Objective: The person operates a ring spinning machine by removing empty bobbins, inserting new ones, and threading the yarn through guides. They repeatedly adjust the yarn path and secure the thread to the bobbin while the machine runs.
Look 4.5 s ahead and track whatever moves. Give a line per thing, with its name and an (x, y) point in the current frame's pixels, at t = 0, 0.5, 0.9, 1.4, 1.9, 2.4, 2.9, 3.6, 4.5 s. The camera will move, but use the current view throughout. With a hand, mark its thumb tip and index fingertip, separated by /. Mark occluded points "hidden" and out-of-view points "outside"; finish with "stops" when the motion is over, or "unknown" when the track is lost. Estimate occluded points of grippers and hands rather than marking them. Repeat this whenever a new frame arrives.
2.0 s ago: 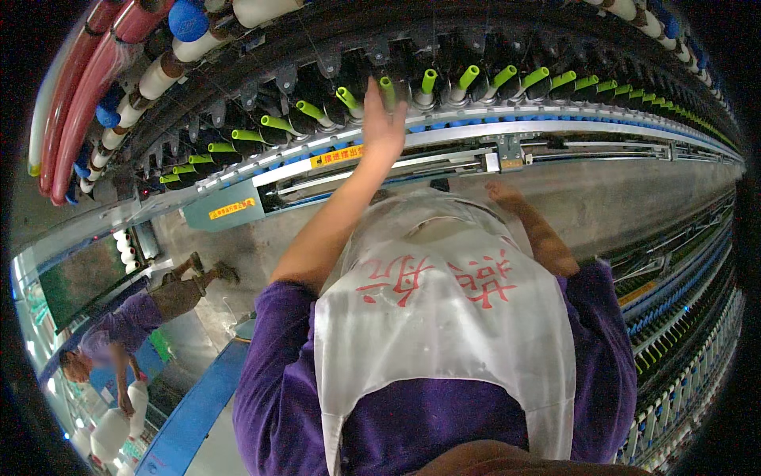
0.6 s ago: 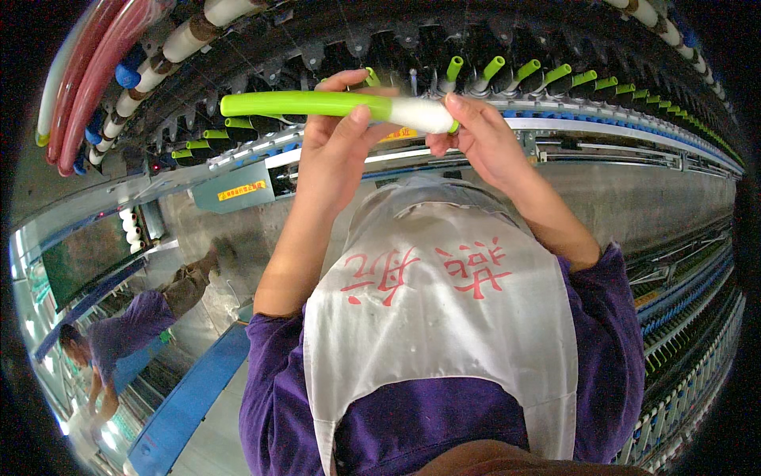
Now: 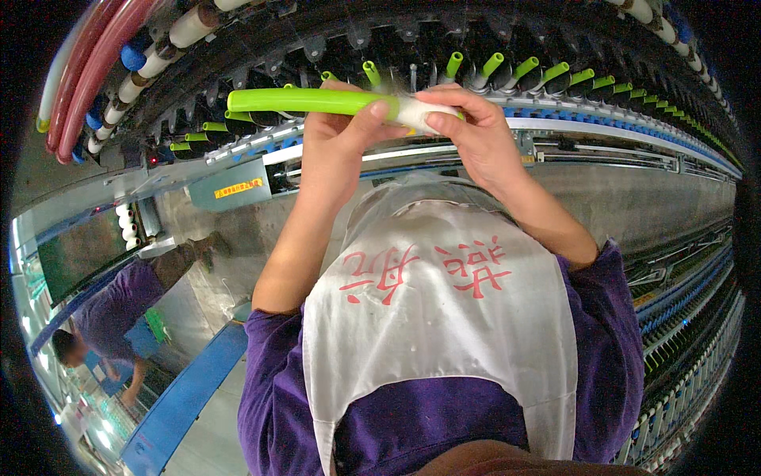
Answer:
green spinning bobbin with white yarn: (347, 102) (353, 104) (402, 117) (252, 213) (208, 211) (219, 184) (377, 57) (459, 73) (319, 177)
left hand: (377, 103)/(376, 91) (360, 98)/(370, 89) (406, 149)/(399, 126) (257, 207)/(258, 204) (218, 208)/(213, 203) (232, 183)/(220, 182) (392, 83)/(378, 62) (420, 79)/(412, 89) (360, 197)/(357, 196)
right hand: (429, 120)/(419, 104) (427, 114)/(421, 96) (486, 34)/(475, 28) (445, 115)/(443, 113) (418, 114)/(418, 112) (430, 100)/(427, 92) (459, 138)/(455, 133) (714, 271)/(708, 243) (421, 99)/(428, 98)

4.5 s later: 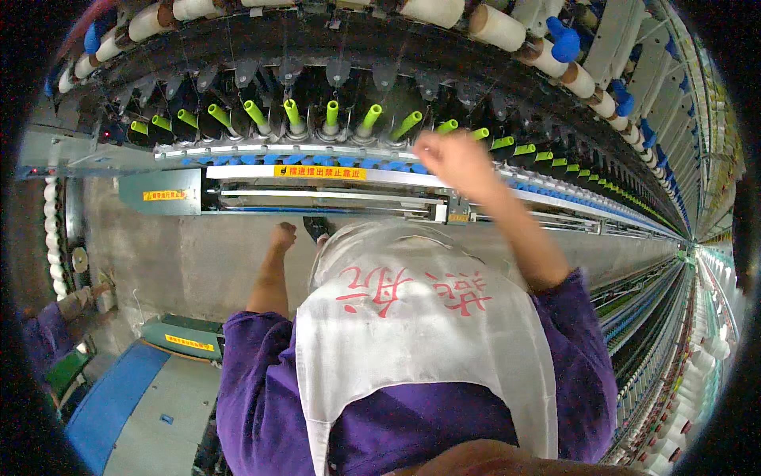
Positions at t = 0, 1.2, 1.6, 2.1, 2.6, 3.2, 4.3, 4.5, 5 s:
pair of empty pink roving tubes: hidden hidden hidden hidden (63, 205) (31, 276) hidden hidden hidden
left hand: (297, 233)/(294, 232) (293, 232)/(291, 230) (205, 102)/(208, 83) unknown
right hand: (421, 152)/(424, 152) outside unknown

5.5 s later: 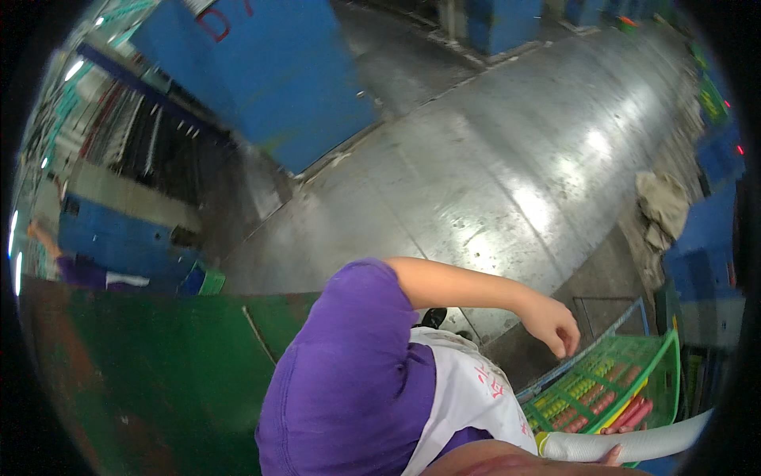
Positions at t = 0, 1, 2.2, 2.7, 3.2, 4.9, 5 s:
yellow bobbin tube with leftover roving: (624, 446) (696, 147) (544, 133) (593, 280) (594, 287) (604, 323) (608, 327)
left hand: (555, 361)/(561, 358) (622, 183)/(620, 185) (620, 33)/(610, 28) (733, 231)/(731, 234) (725, 232)/(722, 238) (681, 202)/(681, 213) (683, 206)/(684, 217)
right hand: (623, 441)/(644, 419) (677, 150)/(679, 142) (646, 100)/(626, 103) unknown

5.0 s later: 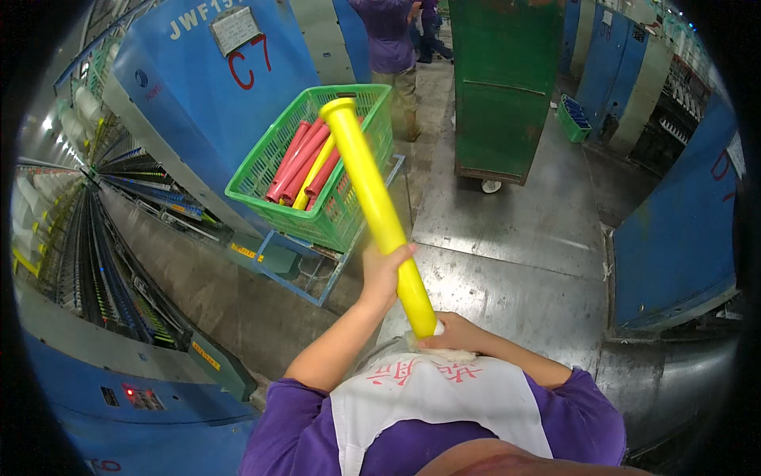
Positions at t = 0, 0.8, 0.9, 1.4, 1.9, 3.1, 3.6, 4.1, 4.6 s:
yellow bobbin tube with leftover roving: (380, 217) (318, 197) (318, 197) (284, 183) (313, 160) (318, 147) (318, 147) hidden hidden
wad of white roving fiber: (447, 351) (379, 284) (368, 278) (375, 222) (370, 235) hidden hidden hidden hidden
left hand: (414, 246)/(404, 243) (312, 199)/(308, 192) (312, 197)/(305, 192) (293, 159)/(285, 160) (271, 146)/(264, 145) (192, 330)/(194, 329) (156, 288)/(156, 289) (101, 257)/(103, 257) (76, 234)/(73, 229)
right hand: (419, 344)/(417, 326) (353, 290)/(340, 288) (349, 282)/(339, 276) (353, 235)/(345, 237) (378, 238)/(366, 237) (250, 326)/(254, 328) (175, 284)/(181, 293) (132, 239)/(135, 240) unknown

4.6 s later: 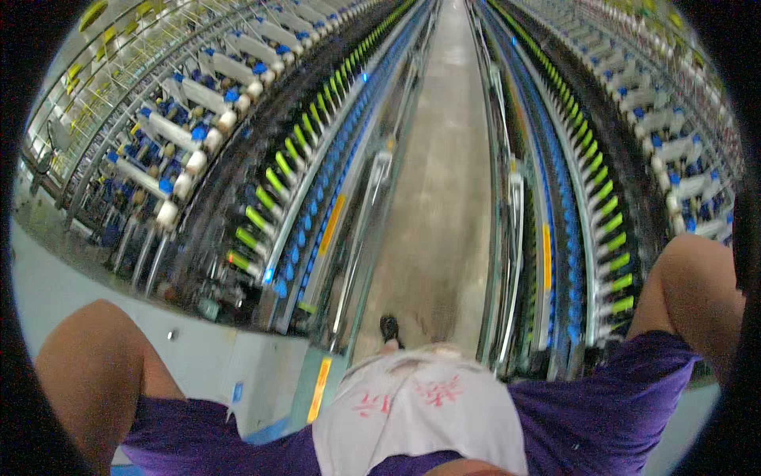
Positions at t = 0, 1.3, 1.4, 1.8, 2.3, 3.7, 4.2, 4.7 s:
empty yellow roving tube: hidden hidden hidden hidden hidden (246, 29) (274, 46) (277, 45)

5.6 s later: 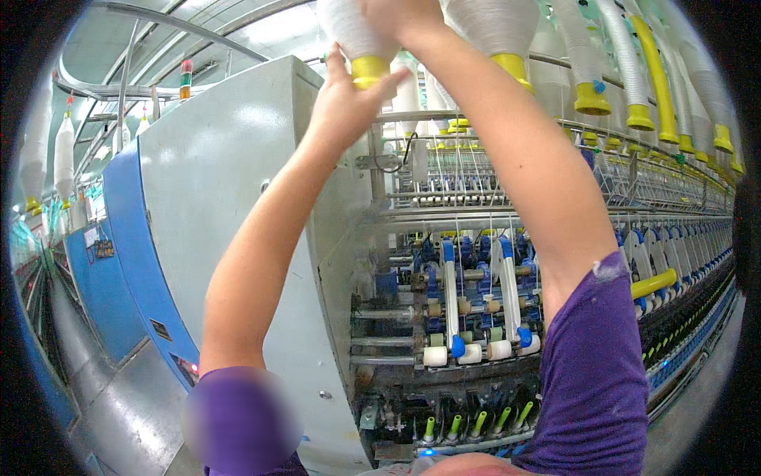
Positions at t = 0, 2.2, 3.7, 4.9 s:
full white roving bobbin on yellow tube: (363, 18) hidden hidden (340, 13)
white roving strand: hidden (440, 218) (422, 265) (419, 258)
left hand: (389, 72)/(359, 66) (441, 74)/(394, 70) (433, 277)/(428, 281) (386, 448)/(382, 450)
right hand: outside (438, 206)/(434, 200) (418, 267)/(424, 270) (414, 292)/(414, 291)

